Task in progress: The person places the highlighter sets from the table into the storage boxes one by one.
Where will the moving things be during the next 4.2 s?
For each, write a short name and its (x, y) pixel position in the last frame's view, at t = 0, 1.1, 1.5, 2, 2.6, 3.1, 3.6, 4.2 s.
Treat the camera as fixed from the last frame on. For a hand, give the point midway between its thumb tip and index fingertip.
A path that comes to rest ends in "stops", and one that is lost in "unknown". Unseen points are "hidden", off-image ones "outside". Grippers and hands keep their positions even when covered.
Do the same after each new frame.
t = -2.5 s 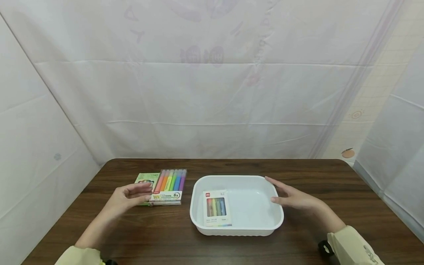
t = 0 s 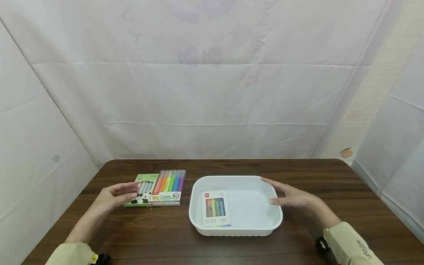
left hand: (130, 190) (125, 190) (123, 191) (124, 193) (126, 196) (129, 197) (130, 199) (130, 200)

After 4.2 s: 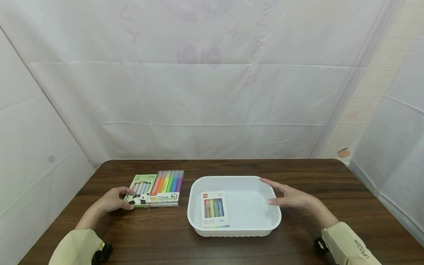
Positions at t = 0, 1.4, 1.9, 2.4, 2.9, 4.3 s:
left hand: (127, 201) (127, 190) stops

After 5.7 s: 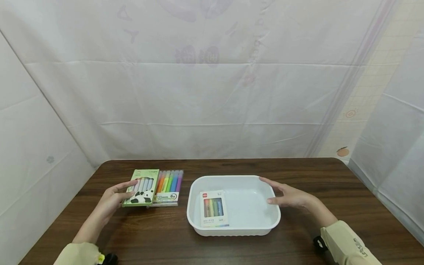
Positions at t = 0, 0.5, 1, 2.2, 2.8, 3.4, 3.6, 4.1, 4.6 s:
green panda-print highlighter box: (142, 187) (144, 187) (145, 186) (151, 185) (155, 183) (160, 182) (161, 182) (166, 182) (169, 181)
left hand: (131, 187) (133, 187) (134, 185) (140, 184) (144, 182) (149, 182) (151, 182) (155, 181) (159, 180)

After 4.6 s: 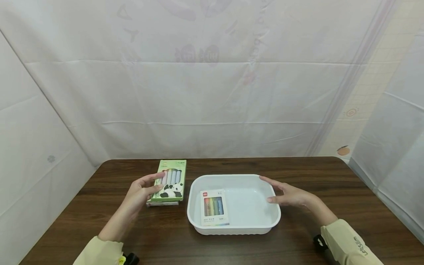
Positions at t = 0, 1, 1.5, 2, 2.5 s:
green panda-print highlighter box: (170, 180) (177, 180) (181, 181) (187, 182) (191, 184)
left hand: (159, 179) (166, 180) (170, 181) (175, 182) (179, 184)

